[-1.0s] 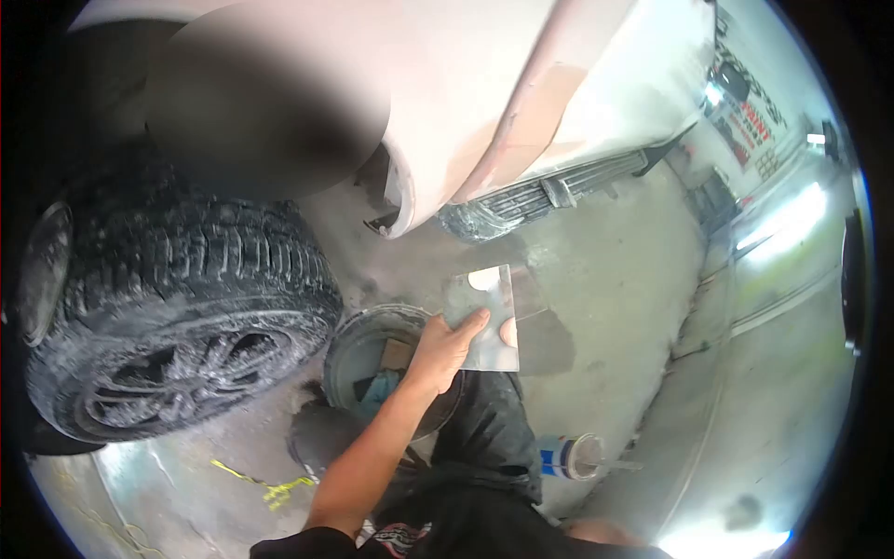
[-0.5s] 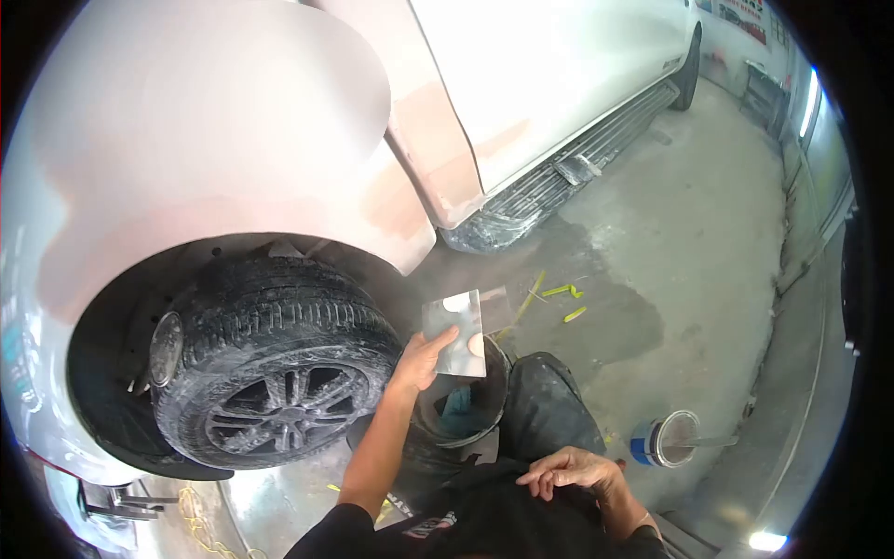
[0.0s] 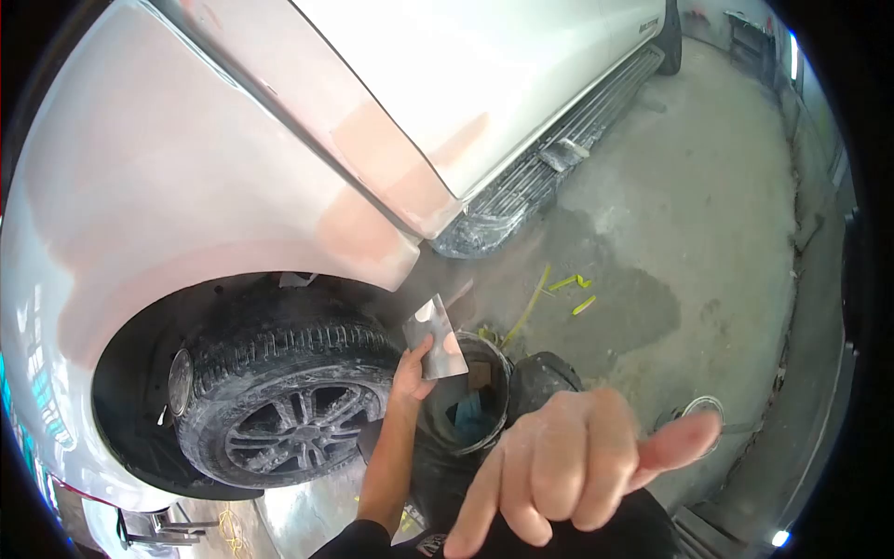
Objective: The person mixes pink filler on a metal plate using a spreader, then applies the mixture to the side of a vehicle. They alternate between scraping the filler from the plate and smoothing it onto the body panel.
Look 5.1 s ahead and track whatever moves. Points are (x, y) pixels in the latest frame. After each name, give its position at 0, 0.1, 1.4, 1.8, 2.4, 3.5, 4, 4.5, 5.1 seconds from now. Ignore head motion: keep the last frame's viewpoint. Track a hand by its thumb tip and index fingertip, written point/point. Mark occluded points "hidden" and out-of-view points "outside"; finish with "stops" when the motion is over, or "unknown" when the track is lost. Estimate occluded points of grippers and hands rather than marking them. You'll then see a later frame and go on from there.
metal plate with pink filler dabs: (436, 338) (438, 339) (436, 335) (434, 338) (438, 341) (445, 320) (450, 324) (447, 321) (432, 320)
thin metal spreader: (458, 305) (461, 306) (460, 302) (457, 305) (462, 312) (477, 286) (472, 289) (461, 288) (443, 286)
left hand: (429, 338)/(435, 327) (431, 339)/(436, 329) (430, 335)/(436, 324) (428, 337)/(434, 328) (433, 337)/(437, 332) (439, 315)/(445, 312) (441, 318)/(454, 315) (439, 315)/(454, 311) (424, 313)/(443, 311)
right hand: (713, 416)/(588, 522) (722, 383)/(614, 510) (662, 450)/(532, 558) (684, 384)/(587, 495) (662, 263)/(625, 333) (606, 257)/(555, 286) (525, 328)/(530, 338) (538, 334)/(539, 324) (544, 329)/(545, 319)

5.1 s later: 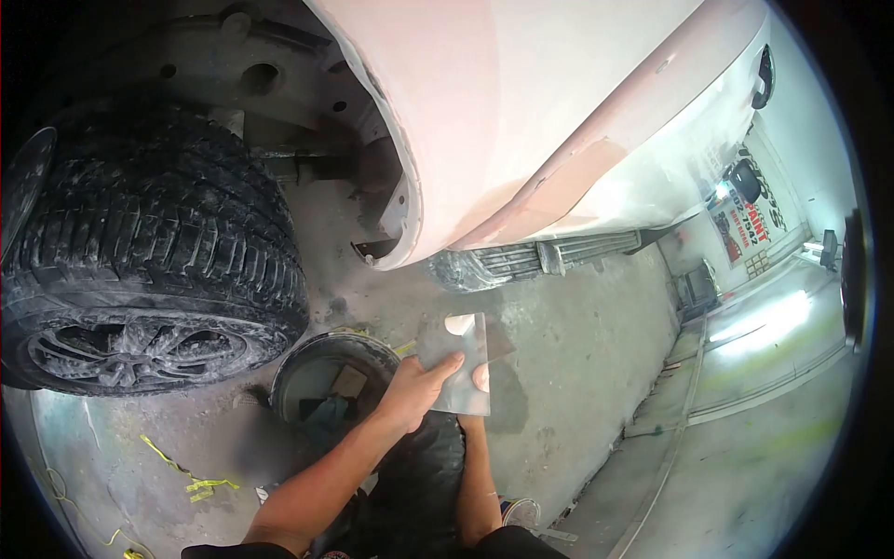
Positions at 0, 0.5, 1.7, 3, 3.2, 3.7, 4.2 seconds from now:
metal plate with pink filler dabs: (454, 363) (455, 361) (448, 354) (447, 333) (437, 329) (438, 333) (451, 349)
thin metal spreader: (496, 342) (498, 336) (486, 329) (538, 380) (522, 380) (506, 375) (521, 389)
left hand: (461, 356)/(462, 357) (462, 356)/(462, 352) (453, 347)/(456, 346) (441, 334)/(445, 327) (436, 334)/(442, 334) (441, 338)/(448, 352) (448, 345)/(455, 344)
right hand: (455, 388)/(456, 378) (462, 385)/(459, 376) (560, 245)/(538, 184) (541, 395)/(544, 371) (518, 405)/(510, 378) (495, 406)/(484, 373) (530, 410)/(531, 375)

